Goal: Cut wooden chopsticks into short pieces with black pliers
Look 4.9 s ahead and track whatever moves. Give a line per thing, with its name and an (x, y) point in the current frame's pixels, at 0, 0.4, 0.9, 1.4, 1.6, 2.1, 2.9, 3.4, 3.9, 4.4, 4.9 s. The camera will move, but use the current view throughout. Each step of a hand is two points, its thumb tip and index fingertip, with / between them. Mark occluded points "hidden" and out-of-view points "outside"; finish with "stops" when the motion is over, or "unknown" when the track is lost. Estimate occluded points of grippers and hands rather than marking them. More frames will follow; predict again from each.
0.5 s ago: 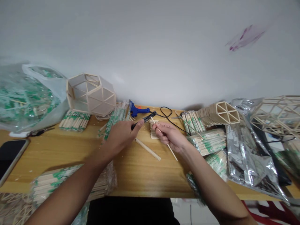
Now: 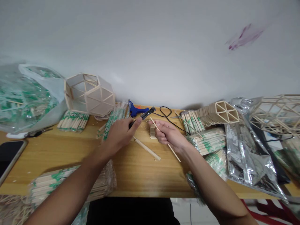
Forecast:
black pliers: (142, 117) (144, 119) (145, 119) (145, 120) (144, 118) (138, 112) (86, 92) (86, 93) (77, 91) (82, 92) (72, 91)
long wooden chopstick: (165, 140) (167, 141) (167, 141) (167, 142) (167, 140) (164, 148) (123, 118) (122, 121) (119, 115) (121, 116) (116, 112)
flat wooden measuring guide: (148, 149) (148, 149) (148, 149) (148, 149) (148, 149) (148, 149) (148, 149) (142, 144) (151, 145) (149, 136) (149, 133)
left hand: (141, 118)/(133, 130) (142, 122)/(134, 125) (143, 123)/(133, 124) (144, 124)/(133, 126) (143, 122)/(133, 129) (144, 121)/(139, 129) (117, 103)/(113, 105) (112, 99)/(108, 109) (106, 98)/(103, 106) (108, 98)/(106, 109) (102, 96)/(100, 106)
right hand: (155, 122)/(149, 123) (155, 121)/(151, 122) (155, 122)/(153, 124) (155, 122)/(152, 123) (155, 122)/(151, 121) (160, 118)/(159, 117) (144, 138)/(149, 140) (145, 147)/(142, 144) (147, 145)/(144, 142) (147, 139)/(144, 134) (148, 136)/(143, 133)

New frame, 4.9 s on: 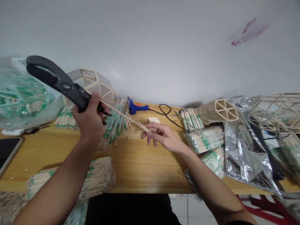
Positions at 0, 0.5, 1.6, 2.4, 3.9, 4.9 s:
black pliers: (68, 87) (70, 86) (96, 95) (100, 91) (134, 109) (143, 119)
long wooden chopstick: (114, 109) (117, 109) (126, 115) (127, 111) (144, 89) (138, 98)
flat wooden measuring guide: (147, 130) (148, 130) (145, 129) (149, 130) (159, 117) (157, 121)
left hand: (100, 92)/(97, 102) (101, 93)/(99, 100) (118, 101)/(115, 112) (124, 102)/(123, 103) (135, 115)/(135, 104) (143, 126)/(146, 110)
right hand: (146, 134)/(142, 131) (147, 132)/(142, 133) (144, 132)/(138, 127) (146, 131)/(141, 128) (157, 118)/(151, 118) (155, 120)/(148, 123)

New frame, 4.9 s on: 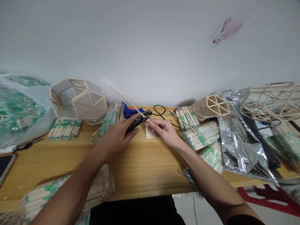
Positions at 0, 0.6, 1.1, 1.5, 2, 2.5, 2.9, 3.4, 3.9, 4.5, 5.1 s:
black pliers: (137, 122) (138, 122) (138, 122) (138, 122) (135, 122) (122, 110) (132, 117) (137, 122) (139, 123) (140, 125) (144, 134)
long wooden chopstick: (129, 103) (129, 103) (129, 103) (130, 103) (127, 103) (111, 96) (125, 101) (133, 106) (134, 105) (135, 105) (148, 122)
flat wooden measuring guide: (150, 123) (150, 123) (149, 124) (148, 123) (149, 122) (146, 124) (138, 142) (140, 149) stops
left hand: (138, 129)/(140, 113) (138, 129)/(141, 115) (138, 128)/(140, 116) (135, 127)/(139, 116) (135, 126)/(135, 121) (125, 116)/(122, 118) (132, 122)/(125, 130) (137, 126)/(129, 131) (138, 128)/(132, 130) (136, 129)/(131, 135) (144, 137)/(134, 140)
right hand: (148, 123)/(143, 126) (148, 124)/(150, 132) (148, 124)/(151, 133) (147, 123)/(150, 131) (147, 123)/(147, 129) (145, 126)/(144, 130) (137, 146)/(138, 144) (146, 125)/(145, 125) (147, 124)/(151, 134) (148, 128)/(150, 135) (148, 127)/(147, 127)

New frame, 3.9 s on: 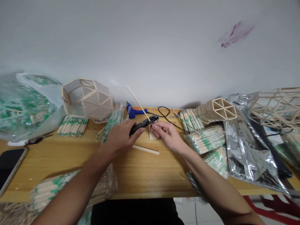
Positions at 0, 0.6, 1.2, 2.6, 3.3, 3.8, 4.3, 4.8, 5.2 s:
black pliers: (144, 124) (144, 125) (148, 135) (126, 108) (115, 105) (118, 105) (118, 105) (108, 102) (95, 102)
long wooden chopstick: (140, 106) (141, 106) (153, 123) (139, 133) (137, 131) (138, 131) (138, 132) (134, 127) (127, 123)
flat wooden measuring guide: (146, 149) (146, 149) (146, 149) (146, 149) (146, 149) (146, 149) (146, 149) (146, 149) (139, 146)
short chopstick piece: hidden hidden hidden (147, 151) (160, 119) (155, 125) (154, 126) hidden hidden
left hand: (143, 128)/(137, 130) (141, 129)/(135, 135) (148, 138)/(138, 141) (136, 119)/(128, 126) (127, 113)/(123, 120) (129, 114)/(124, 122) (130, 115)/(126, 121) (122, 111)/(119, 118) (114, 109)/(113, 115)
right hand: (152, 125)/(155, 135) (153, 128)/(155, 136) (153, 128)/(152, 128) (144, 148)/(145, 148) (157, 121)/(159, 115) (155, 125)/(154, 126) (155, 126)/(153, 127) (146, 134)/(146, 134) (142, 149)/(139, 148)

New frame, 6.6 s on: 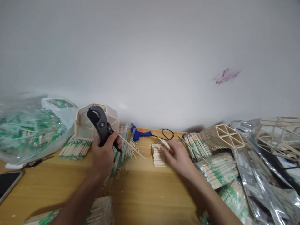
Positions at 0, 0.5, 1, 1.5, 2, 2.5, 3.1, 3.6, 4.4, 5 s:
black pliers: (102, 125) (100, 126) (104, 129) (121, 136) (122, 135) (120, 135) (134, 136) (147, 148) (150, 148) (149, 147)
long wooden chopstick: (132, 146) (132, 142) (134, 143) (141, 147) (142, 145) (142, 146) (153, 132) (148, 134) stops
flat wooden measuring guide: (167, 146) (155, 155) (153, 157) (155, 157) (156, 153) (157, 153) (164, 146) (162, 149) stops
left hand: (119, 130)/(117, 137) (120, 129)/(118, 134) (121, 131)/(121, 135) (134, 138)/(129, 147) (137, 138)/(132, 148) (132, 138)/(129, 144) (136, 140)/(135, 131) (149, 153)/(151, 139) (151, 157)/(151, 141) (150, 155)/(152, 144)
right hand: (162, 147)/(164, 152) (154, 155)/(152, 162) (151, 158)/(150, 165) (152, 159)/(146, 157) (153, 155)/(147, 151) (153, 154)/(148, 152) (161, 147)/(156, 150) (159, 150)/(153, 150) (161, 151)/(159, 160) (161, 151)/(158, 158)

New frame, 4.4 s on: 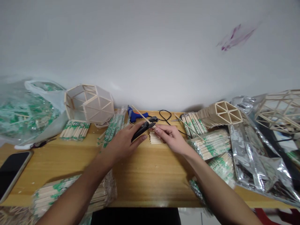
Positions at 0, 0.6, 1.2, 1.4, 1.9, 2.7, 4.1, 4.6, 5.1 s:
black pliers: (144, 128) (144, 127) (137, 122) (127, 116) (138, 123) (144, 128) (148, 138) (148, 136) (136, 119)
long wooden chopstick: (141, 115) (141, 115) (134, 111) (127, 105) (139, 114) (144, 118) (153, 128) (153, 124) (147, 130)
flat wooden measuring guide: (155, 128) (155, 127) (154, 127) (152, 134) (138, 149) (149, 154) stops
short chopstick piece: hidden hidden hidden hidden hidden hidden hidden (158, 140) (154, 144)
left hand: (146, 135)/(146, 121) (145, 134)/(147, 124) (137, 126)/(135, 124) (130, 120)/(126, 124) (136, 127)/(131, 134) (142, 132)/(135, 137) (148, 140)/(137, 143) (149, 139)/(137, 142) (138, 124)/(133, 132)
right hand: (154, 129)/(154, 138) (154, 129)/(152, 136) (154, 128)/(152, 134) (150, 137)/(147, 138) (138, 149)/(141, 147) (152, 129)/(156, 140) (152, 131)/(151, 133) (153, 129)/(153, 131) (149, 137)/(149, 139)

